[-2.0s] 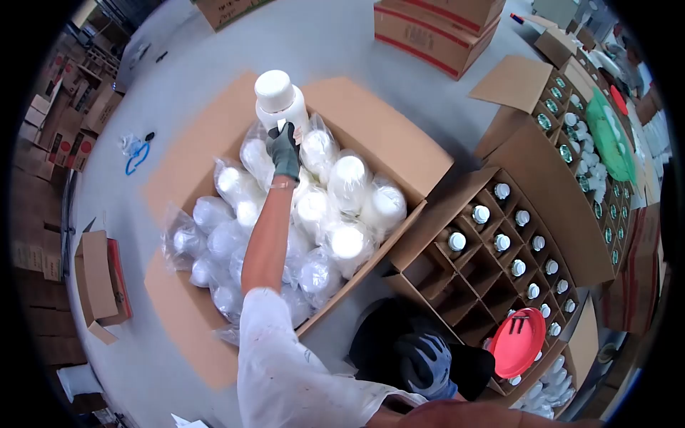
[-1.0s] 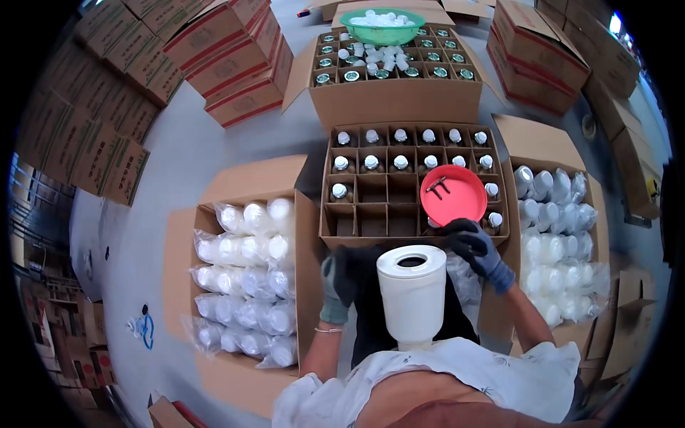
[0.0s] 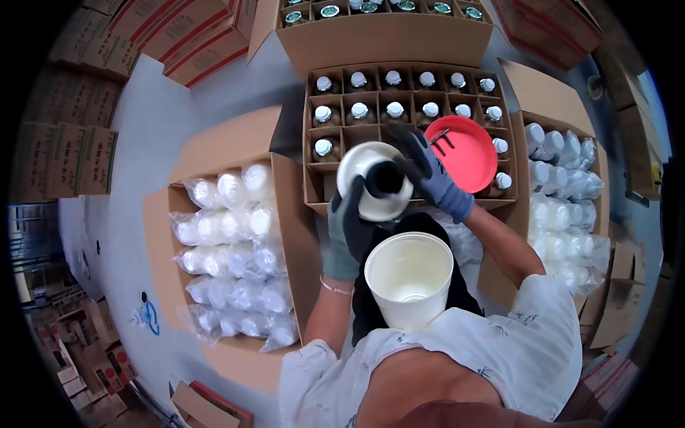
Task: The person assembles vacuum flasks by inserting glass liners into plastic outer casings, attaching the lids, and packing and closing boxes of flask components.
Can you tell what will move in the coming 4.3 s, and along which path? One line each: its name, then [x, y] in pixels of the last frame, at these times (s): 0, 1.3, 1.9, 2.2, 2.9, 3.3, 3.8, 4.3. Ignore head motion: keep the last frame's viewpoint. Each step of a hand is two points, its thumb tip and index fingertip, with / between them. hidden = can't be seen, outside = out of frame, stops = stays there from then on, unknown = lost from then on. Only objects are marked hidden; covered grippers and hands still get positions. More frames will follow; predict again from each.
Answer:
white flask casing with handle: [410, 284] [410, 284] [417, 322] [379, 317] [363, 311] [358, 303] [339, 286] [352, 287]
white round flask base with black center: [376, 181] hidden [394, 159] stops
white cup-shaped flask lid: hidden hidden hidden [451, 346] [439, 372] [439, 372] [415, 311] [420, 307]
silver glass liner: [324, 150] [325, 160] [365, 274] hidden hidden hidden hidden hidden
left hand: [383, 211]/[367, 180] [290, 171]/[325, 151] [369, 313]/[349, 259] [353, 323]/[342, 305] [341, 308]/[333, 287] [355, 309]/[344, 293] [347, 307]/[338, 292] [343, 301]/[336, 286]
right hand: [396, 181]/[392, 148] [339, 169]/[327, 132] [457, 313]/[466, 277] [439, 351]/[445, 317] [412, 364]/[409, 320] [397, 360]/[404, 313] [417, 326]/[415, 293] [422, 311]/[420, 283]

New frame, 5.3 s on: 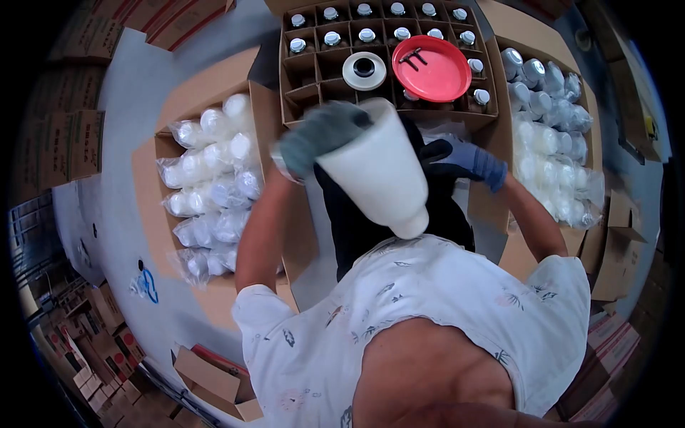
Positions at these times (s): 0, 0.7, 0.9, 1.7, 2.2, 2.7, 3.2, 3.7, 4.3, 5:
white flask casing with handle: [380, 171] [380, 186] [380, 186] [380, 186] [380, 186] [380, 186] [391, 204] [418, 216] [434, 187] [421, 173]
white round flask base with black center: [364, 71] [325, 55] [341, 48] [340, 82] [303, 56] [346, 138] [376, 170] [466, 208] [499, 190] [486, 162]
white cup-shaped flask lid: [409, 223] hidden hidden hidden hidden hidden hidden [366, 249] [372, 234] [380, 215]
left hand: [371, 136]/[362, 125] [321, 74]/[313, 60] [357, 72]/[336, 35] [359, 105]/[341, 48] [309, 59]/[304, 31] [351, 167]/[349, 125] [373, 197]/[374, 157] [394, 197]/[397, 194] [417, 184]/[421, 163] [406, 158]/[410, 141]
right hand: [419, 161]/[414, 156] [342, 67]/[326, 42] [349, 50]/[336, 46] [368, 94]/[333, 75] [313, 54]/[313, 21] [380, 101]/[362, 93] [366, 150]/[350, 143] [465, 202]/[467, 191] [490, 168]/[482, 138] [481, 146]/[472, 117]

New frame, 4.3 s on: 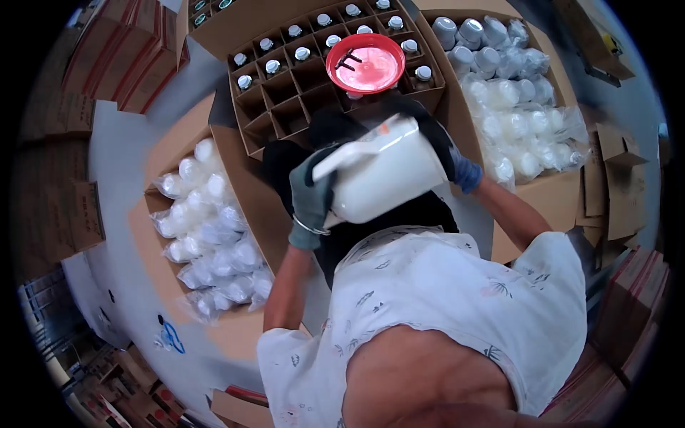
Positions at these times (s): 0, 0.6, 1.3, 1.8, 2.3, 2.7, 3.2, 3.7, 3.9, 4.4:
white flask casing with handle: [385, 171] [370, 161] [314, 157] [291, 189] [294, 181] [302, 171] [301, 172] [309, 167] [281, 159] [295, 163]
white round flask base with black center: [431, 147] [410, 125] [337, 108] [285, 141] [298, 151] [319, 136] [305, 139] [328, 131] [325, 135] [301, 134]
white cup-shaped flask lid: [324, 228] [319, 205] [293, 215] [279, 221] [271, 225] [264, 228] [242, 220] [214, 208] [201, 202] hidden
two-pronged metal key: [348, 61] [348, 61] [348, 61] [342, 52] [309, 141] [307, 114] [307, 138] [316, 122] [317, 125] [320, 136]
left hand: [340, 168]/[339, 148] [327, 148]/[329, 132] [251, 147]/[254, 136] [241, 176]/[252, 169] [256, 160]/[266, 153] [253, 176]/[252, 168] [250, 170]/[259, 163] [258, 175]/[253, 165] [255, 164]/[254, 149] [236, 159]/[247, 153]
right hand: [412, 129]/[397, 103] [398, 111]/[384, 89] [324, 68]/[317, 63] [345, 60]/[342, 56] [320, 128]/[291, 131] [315, 134]/[303, 128] [308, 140]/[281, 133] [315, 128]/[295, 116] [330, 114]/[324, 122] [322, 128]/[285, 122]

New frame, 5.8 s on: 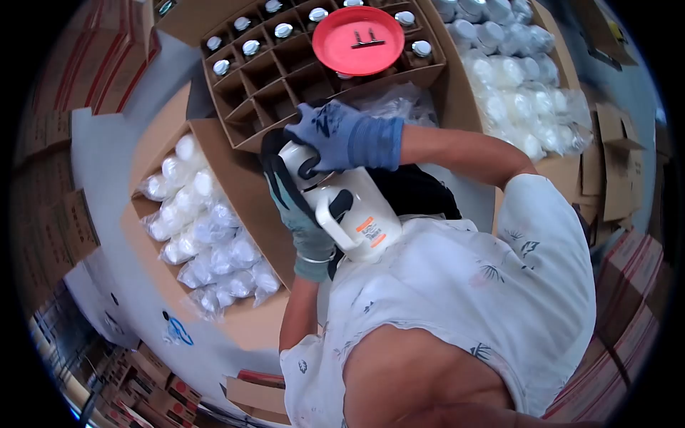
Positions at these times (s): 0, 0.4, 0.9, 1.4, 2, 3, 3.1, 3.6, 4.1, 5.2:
white flask casing with handle: [351, 209] [347, 207] [347, 207] [347, 207] [347, 207] [347, 207] [347, 207] [330, 218] [129, 226] hidden
white cup-shaped flask lid: [301, 163] [304, 161] [304, 161] [304, 161] [304, 161] [304, 161] [304, 161] [264, 213] [136, 260] hidden
clear plastic bag: hidden [393, 117] [342, 60] [305, 37] [330, 52] [307, 164] [343, 188] [317, 218] [130, 228] hidden
cardboard box of bagged flasks with red lettering: [203, 230] [203, 230] [203, 230] [203, 230] [203, 230] [203, 230] [203, 230] [203, 230] [203, 230] [215, 239]
left hand: [347, 196]/[278, 163] [228, 180]/[227, 162] [266, 103]/[269, 89] [264, 70]/[269, 62] [315, 85]/[312, 69] [316, 259]/[321, 237] [341, 274]/[343, 259] [296, 246]/[289, 230] [149, 229]/[147, 223] [308, 306]/[303, 306]
right hand: [312, 169]/[295, 131] [398, 102]/[405, 105] [364, 28]/[356, 29] outside [363, 85]/[363, 88] [406, 186]/[394, 175] [421, 213]/[408, 203] [416, 217]/[406, 206] [212, 154]/[202, 147] [173, 137]/[169, 130]

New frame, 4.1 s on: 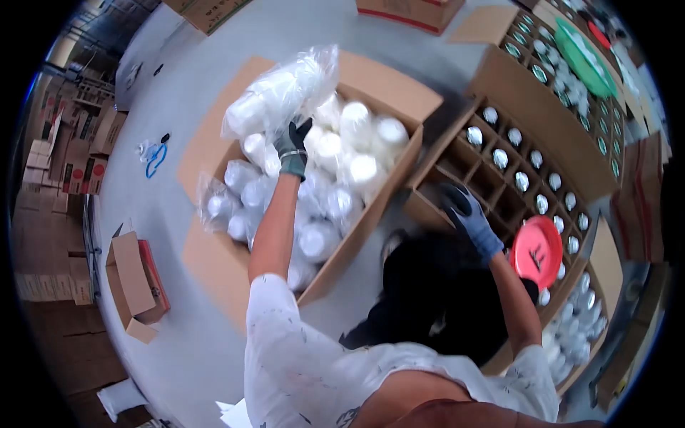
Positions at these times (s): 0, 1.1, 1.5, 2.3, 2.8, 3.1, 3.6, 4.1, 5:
cardboard box of bagged flasks with red lettering: [305, 177] [300, 195] [306, 173] [308, 182] [325, 191] [321, 190] [308, 185] [312, 186] [292, 169]
left hand: [293, 121]/[297, 115] [281, 320]/[277, 315] [246, 218]/[238, 213] [184, 209]/[186, 202] [281, 181]/[264, 166] [278, 182]/[264, 163] [237, 164]/[233, 144] [265, 168]/[255, 161] [317, 226]/[300, 211]
right hand: [443, 207]/[442, 189] [409, 119]/[412, 110] [434, 101]/[423, 93] [377, 149]/[380, 130] [387, 211]/[377, 215] [385, 196]/[372, 198] [380, 229]/[369, 231] [392, 239]/[377, 206] [524, 341]/[542, 331]

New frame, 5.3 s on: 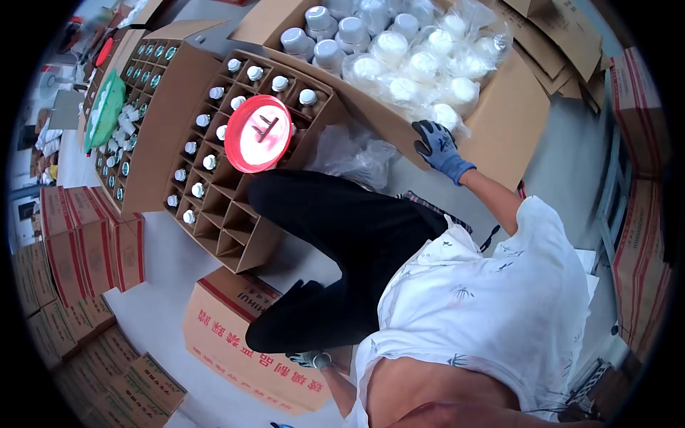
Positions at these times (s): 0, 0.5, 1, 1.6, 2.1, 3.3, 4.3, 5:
cardboard box of bagged flasks with red lettering: [252, 342] [239, 362] [233, 357] stops
grey flask casing: hidden hidden hidden [416, 45] [406, 15] [310, 225] [306, 231] [306, 231]
grey round flask base with black center: hidden hidden hidden hidden hidden [245, 214] [193, 191] [251, 88]
left hand: [300, 339]/[286, 346] [214, 328]/[209, 335] [226, 233]/[202, 221] [292, 166]/[285, 152] [300, 148]/[292, 134] [227, 260]/[228, 242] [192, 208]/[180, 196] [230, 171]/[216, 160]
right hand: [416, 145]/[413, 126] [411, 139]/[413, 126] [417, 148]/[422, 144] [409, 48]/[413, 51] [406, 24]/[407, 28] [264, 184]/[246, 186] [201, 168]/[180, 147] [239, 90]/[241, 82]

